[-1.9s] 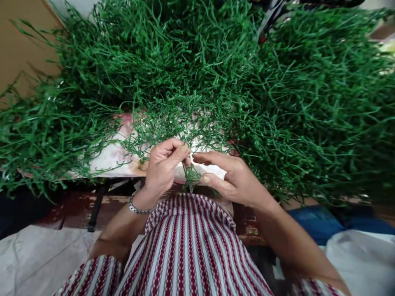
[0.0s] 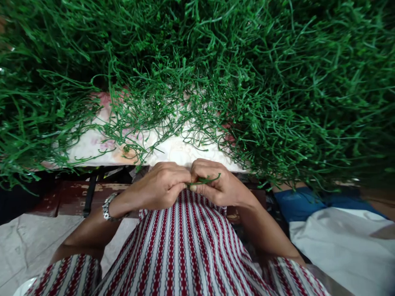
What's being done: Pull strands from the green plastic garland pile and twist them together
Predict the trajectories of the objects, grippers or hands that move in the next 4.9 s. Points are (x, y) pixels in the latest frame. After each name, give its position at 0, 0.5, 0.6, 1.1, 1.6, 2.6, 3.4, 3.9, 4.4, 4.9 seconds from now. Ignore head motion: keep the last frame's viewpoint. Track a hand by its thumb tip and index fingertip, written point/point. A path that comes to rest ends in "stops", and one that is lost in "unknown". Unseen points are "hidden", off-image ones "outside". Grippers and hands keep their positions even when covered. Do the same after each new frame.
small bunch of green plastic strands: (196, 183) (187, 181) (192, 190) (192, 216) (189, 179) (190, 227) (179, 159) (183, 159) (182, 167) (177, 193)
left hand: (181, 181)/(184, 192) (180, 182)/(184, 186) (184, 188)/(188, 195) (193, 212)/(179, 220) (176, 178)/(174, 185) (164, 213)/(158, 228) (180, 157)/(177, 159) (181, 161)/(180, 157) (174, 167)/(177, 172) (164, 187)/(164, 198)
right hand: (191, 186)/(196, 186) (187, 186)/(189, 184) (189, 193)/(192, 193) (194, 213)/(199, 218) (221, 174)/(220, 178) (206, 229)/(218, 238) (183, 159)/(180, 159) (184, 163)/(185, 166) (183, 170)/(185, 174) (186, 189)/(191, 197)

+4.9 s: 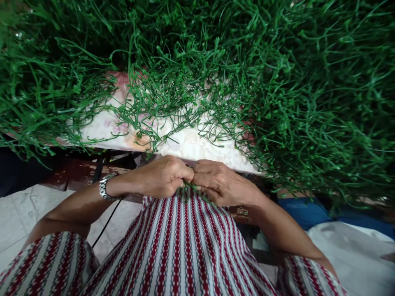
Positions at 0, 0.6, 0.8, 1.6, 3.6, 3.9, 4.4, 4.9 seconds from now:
small bunch of green plastic strands: (190, 187) (194, 168) (192, 187) (194, 157) hidden hidden hidden hidden
green plastic sprig: hidden hidden hidden hidden (149, 128) (187, 128) (322, 96) hidden
left hand: (177, 179)/(176, 190) (185, 168)/(180, 174) (182, 183)/(177, 186) (193, 150)/(187, 155) (141, 123)/(149, 123) (169, 114)/(180, 110) (173, 117)/(178, 108) (190, 135)/(192, 129)
right hand: (199, 184)/(204, 193) (191, 173)/(198, 180) (197, 188)/(206, 195) (186, 165)/(190, 152) unknown

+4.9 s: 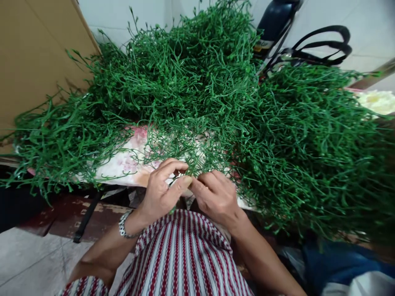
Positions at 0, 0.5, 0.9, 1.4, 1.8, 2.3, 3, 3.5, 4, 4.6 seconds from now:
tangled bunch of green plastic strands: (192, 169) (173, 181) (155, 162) (178, 174) (193, 187) (191, 181) (183, 192) (189, 196) (170, 204) (188, 195)
left hand: (188, 177)/(188, 173) (168, 177)/(167, 176) (138, 169)/(127, 166) (172, 166)/(166, 169) (187, 182)/(185, 187) (186, 180)/(193, 169) (189, 170)/(190, 172) (191, 185)/(195, 189) (175, 198)/(182, 206) (193, 186)/(197, 187)
right hand: (195, 184)/(190, 178) (177, 200)/(170, 187) (186, 191)/(181, 175) (212, 196)/(201, 186) (207, 187)/(201, 179) (206, 178)/(200, 176) (210, 177)/(206, 152) (197, 189)/(195, 183) (241, 211)/(234, 212) (194, 192)/(197, 190)

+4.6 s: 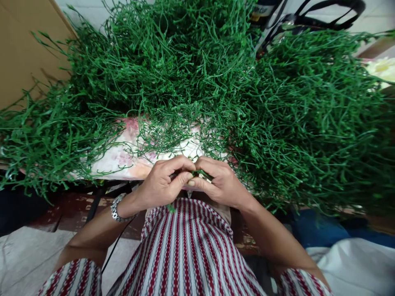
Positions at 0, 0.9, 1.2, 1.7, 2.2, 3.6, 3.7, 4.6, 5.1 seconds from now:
tangled bunch of green plastic strands: (184, 183) (194, 195) (173, 189) (176, 183) (181, 177) (181, 159) (177, 156) (187, 168) (188, 172)
handful of green plastic stems: hidden hidden (255, 187) (226, 171) (203, 158) (205, 151) (205, 151) (202, 160) (203, 167)
left hand: (189, 174)/(192, 174) (189, 190)/(188, 202) (177, 186)/(180, 194) (191, 158)/(187, 162) (192, 152)/(189, 157) (189, 133)/(189, 132) (184, 139)/(186, 133) (181, 161)/(184, 165) (188, 168)/(186, 171)
right hand: (190, 180)/(193, 178) (200, 192)/(204, 200) (233, 185)/(233, 192) (206, 162)/(202, 166) (196, 155)/(195, 161) (189, 154)/(190, 153) (193, 151)/(192, 152) (190, 162)/(188, 161) (194, 166)/(193, 166)

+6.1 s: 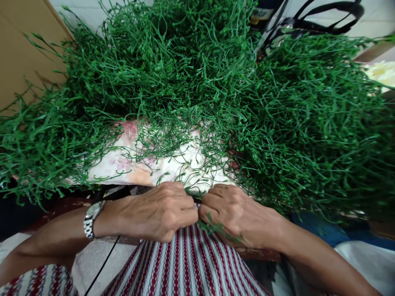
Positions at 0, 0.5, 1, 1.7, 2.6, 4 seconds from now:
tangled bunch of green plastic strands: (201, 215) (206, 240) (175, 206) (175, 184) (191, 231) (177, 198)
handful of green plastic stems: (217, 229) (221, 248) (206, 211) (191, 177) (201, 228) (201, 190)
left hand: (176, 208)/(178, 223) (177, 219)/(177, 236) (168, 192)/(168, 208) (182, 170)/(184, 170) (175, 212)/(165, 225) (183, 188)/(184, 192)
right hand: (207, 214)/(212, 220) (220, 227)/(224, 237) unknown

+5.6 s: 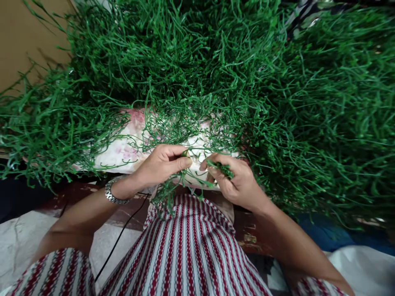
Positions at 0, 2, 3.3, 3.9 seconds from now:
tangled bunch of green plastic strands: (172, 186) (188, 182) (200, 182) (174, 140)
left hand: (196, 159)/(188, 168) (199, 139)/(192, 150) (199, 130)/(197, 138) (158, 125)/(160, 118)
right hand: (210, 168)/(205, 168) (232, 174)/(230, 158) unknown

